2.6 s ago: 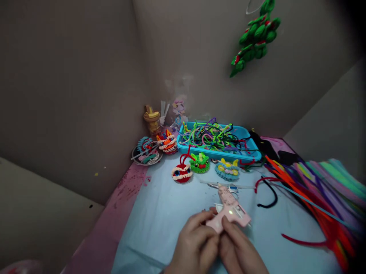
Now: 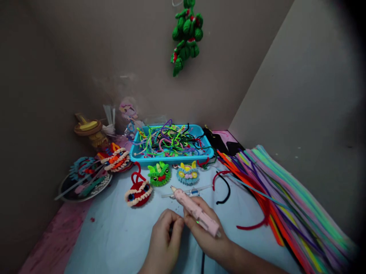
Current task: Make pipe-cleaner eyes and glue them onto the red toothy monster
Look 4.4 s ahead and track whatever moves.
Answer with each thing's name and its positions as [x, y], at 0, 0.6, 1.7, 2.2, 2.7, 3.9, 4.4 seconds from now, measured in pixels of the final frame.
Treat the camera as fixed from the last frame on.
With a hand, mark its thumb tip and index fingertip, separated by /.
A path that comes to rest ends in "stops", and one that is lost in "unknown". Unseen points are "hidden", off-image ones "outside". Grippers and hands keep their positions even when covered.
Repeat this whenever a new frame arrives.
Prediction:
pink hot glue gun: [196, 212] [209, 205] [206, 201] [197, 217] [188, 234] stops
red toothy pipe-cleaner monster: [139, 194] [142, 194] [178, 211] [158, 210] [161, 214] stops
left hand: [183, 218]/[181, 231] [142, 187]/[144, 190] [157, 198]/[158, 201] [149, 190]/[151, 193] [150, 194]/[153, 196] stops
right hand: [186, 217]/[183, 206] [194, 214]/[194, 216] [207, 211]/[191, 203] unknown

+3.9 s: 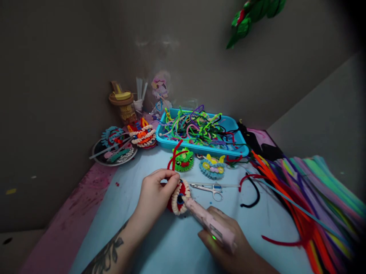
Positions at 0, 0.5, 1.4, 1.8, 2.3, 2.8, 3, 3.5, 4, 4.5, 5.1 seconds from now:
pink hot glue gun: [211, 225] [210, 225] [210, 226] [216, 218] [216, 210] [212, 208] [215, 199] [222, 195] [219, 196] [227, 182] [226, 183]
red toothy pipe-cleaner monster: [180, 197] [179, 197] [179, 197] [169, 190] [157, 187] [157, 186] [159, 184] [165, 182] [166, 183] [166, 183] [169, 184]
left hand: [178, 176]/[179, 180] [178, 176]/[179, 179] [178, 176]/[179, 179] [169, 171]/[169, 175] [148, 179]/[148, 179] [158, 177]/[156, 179] [157, 170]/[156, 172] [163, 168]/[161, 170] [163, 168]/[161, 171] [162, 169]/[160, 171] [166, 169]/[164, 170]
right hand: [204, 229]/[207, 236] [203, 230]/[205, 237] [203, 230]/[202, 234] [206, 239]/[193, 214] [213, 227]/[202, 224] [215, 234]/[198, 217] [226, 221]/[209, 208] [225, 205]/[222, 191] [223, 207]/[226, 188] [224, 196]/[234, 183] [226, 194]/[249, 170]

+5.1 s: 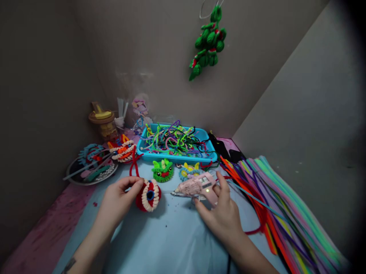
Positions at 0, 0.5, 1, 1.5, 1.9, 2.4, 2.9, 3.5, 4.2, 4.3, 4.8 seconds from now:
pink hot glue gun: [198, 187] [186, 193] [181, 196] [177, 198] [179, 199] [182, 199] stops
red toothy pipe-cleaner monster: [149, 196] [154, 205] [149, 206] [152, 213] [154, 215] stops
left hand: [145, 181]/[144, 183] [153, 188]/[154, 192] [150, 187]/[151, 192] [148, 191]/[151, 194] [149, 192]/[153, 196] [151, 191]/[155, 193] stops
right hand: [199, 197]/[215, 174] [190, 204]/[199, 177] [186, 206]/[193, 181] [185, 208]/[187, 183] [187, 209]/[189, 185] [190, 208]/[191, 185] stops

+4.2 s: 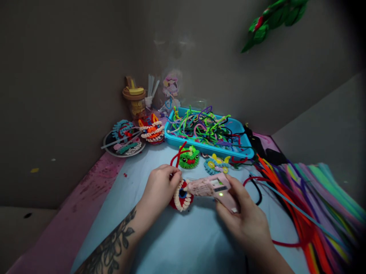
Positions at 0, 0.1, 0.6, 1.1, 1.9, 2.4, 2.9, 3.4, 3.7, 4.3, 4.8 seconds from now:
pink hot glue gun: [212, 188] [212, 188] [212, 188] [213, 189] [213, 190] [214, 191] [215, 191] [214, 191] [215, 189] [179, 217] [179, 215]
red toothy pipe-cleaner monster: [182, 196] [182, 196] [182, 195] [182, 196] [182, 196] [182, 196] [182, 196] [182, 197] [182, 196] [159, 175] [195, 196]
left hand: [178, 174]/[181, 176] [178, 174]/[181, 176] [178, 173]/[181, 176] [178, 173]/[181, 175] [178, 173]/[181, 176] [178, 173]/[181, 176] [178, 173]/[181, 176] [179, 173]/[182, 177] [179, 174]/[182, 177] [160, 159]/[161, 163] [189, 172]/[188, 174]
right hand: [223, 199]/[225, 177] [223, 199]/[225, 177] [223, 200]/[225, 178] [223, 201]/[225, 178] [225, 203]/[226, 181] [227, 203]/[226, 182] [226, 201]/[226, 182] [225, 200]/[224, 181] [220, 199]/[230, 178] [197, 234]/[187, 197] [206, 203]/[197, 204]

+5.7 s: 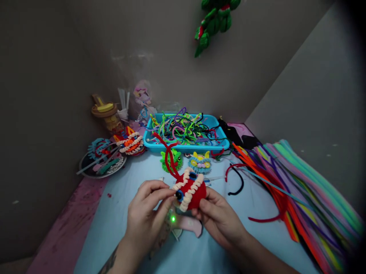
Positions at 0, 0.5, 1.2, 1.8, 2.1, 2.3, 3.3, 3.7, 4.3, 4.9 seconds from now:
red toothy pipe-cleaner monster: [190, 191] [190, 191] [190, 193] [190, 193] [191, 192] [191, 191] [192, 190] [218, 172] [218, 174] [206, 183]
tiny white bead: [161, 180] [161, 180] [161, 180] [161, 180] [161, 180] [161, 180] [161, 180] hidden hidden [188, 192]
left hand: [168, 195]/[175, 193] [169, 195]/[177, 192] [169, 195]/[179, 194] [168, 195]/[178, 194] [164, 198]/[176, 193] [165, 200]/[180, 194] [160, 194]/[173, 187] [172, 192]/[174, 195] [181, 185]/[182, 190] [179, 192]/[187, 195]
right hand: [200, 202]/[198, 200] [200, 201]/[196, 201] [200, 204]/[196, 202] [200, 204]/[197, 204] [201, 202]/[198, 201] [202, 199]/[198, 199] [204, 197]/[200, 194] [228, 180]/[227, 175] [228, 182]/[227, 180] [217, 193]/[215, 192]

